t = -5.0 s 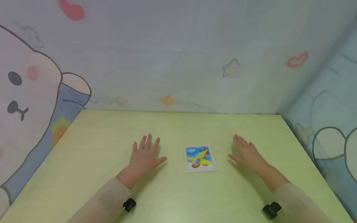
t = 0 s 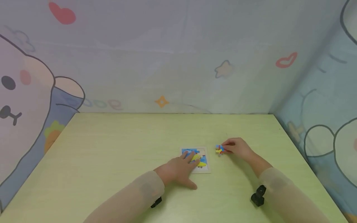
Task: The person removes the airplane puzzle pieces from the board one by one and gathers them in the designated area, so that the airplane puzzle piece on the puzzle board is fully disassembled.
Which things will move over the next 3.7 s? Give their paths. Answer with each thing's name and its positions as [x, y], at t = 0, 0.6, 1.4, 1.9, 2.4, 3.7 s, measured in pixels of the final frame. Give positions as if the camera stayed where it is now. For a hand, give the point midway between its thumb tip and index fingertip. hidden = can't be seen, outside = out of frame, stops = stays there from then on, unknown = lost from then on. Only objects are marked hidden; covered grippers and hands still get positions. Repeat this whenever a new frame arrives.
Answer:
puzzle piece with red and yellow airplane tail: [220, 149] [232, 149] [246, 147] [253, 147] [256, 147] [258, 147]
right hand: [218, 145] [228, 144] [243, 143] [249, 142] [252, 142] [253, 140]

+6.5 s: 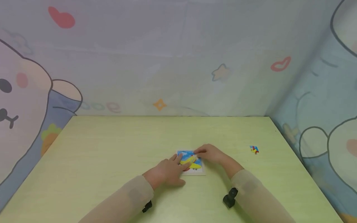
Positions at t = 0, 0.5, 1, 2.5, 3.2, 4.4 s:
blue sky edge puzzle piece: [190, 154] [190, 153] [190, 153] [200, 152] [212, 151] [227, 148]
right hand: [194, 151] [193, 150] [192, 149] [202, 148] [213, 147] [227, 144]

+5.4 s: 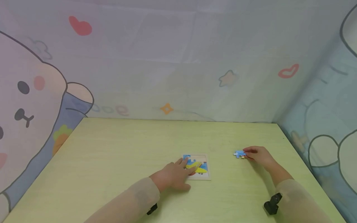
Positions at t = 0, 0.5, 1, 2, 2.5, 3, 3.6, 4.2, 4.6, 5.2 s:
right hand: [239, 150] [241, 150] [244, 148] [250, 145] [241, 147] [221, 147] [193, 151] [190, 154] [190, 154] [187, 152]

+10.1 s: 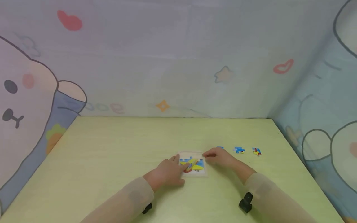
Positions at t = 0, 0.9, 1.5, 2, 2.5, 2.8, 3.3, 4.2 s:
blue puzzle piece with yellow wing part: [200, 163] [200, 163] [201, 163] [201, 163] [200, 163] [200, 162] [203, 163] [214, 163]
left hand: [185, 168] [187, 170] [190, 173] unknown
right hand: [201, 154] [200, 159] [199, 157] [199, 155] [200, 156] [200, 156] [203, 156] [213, 156]

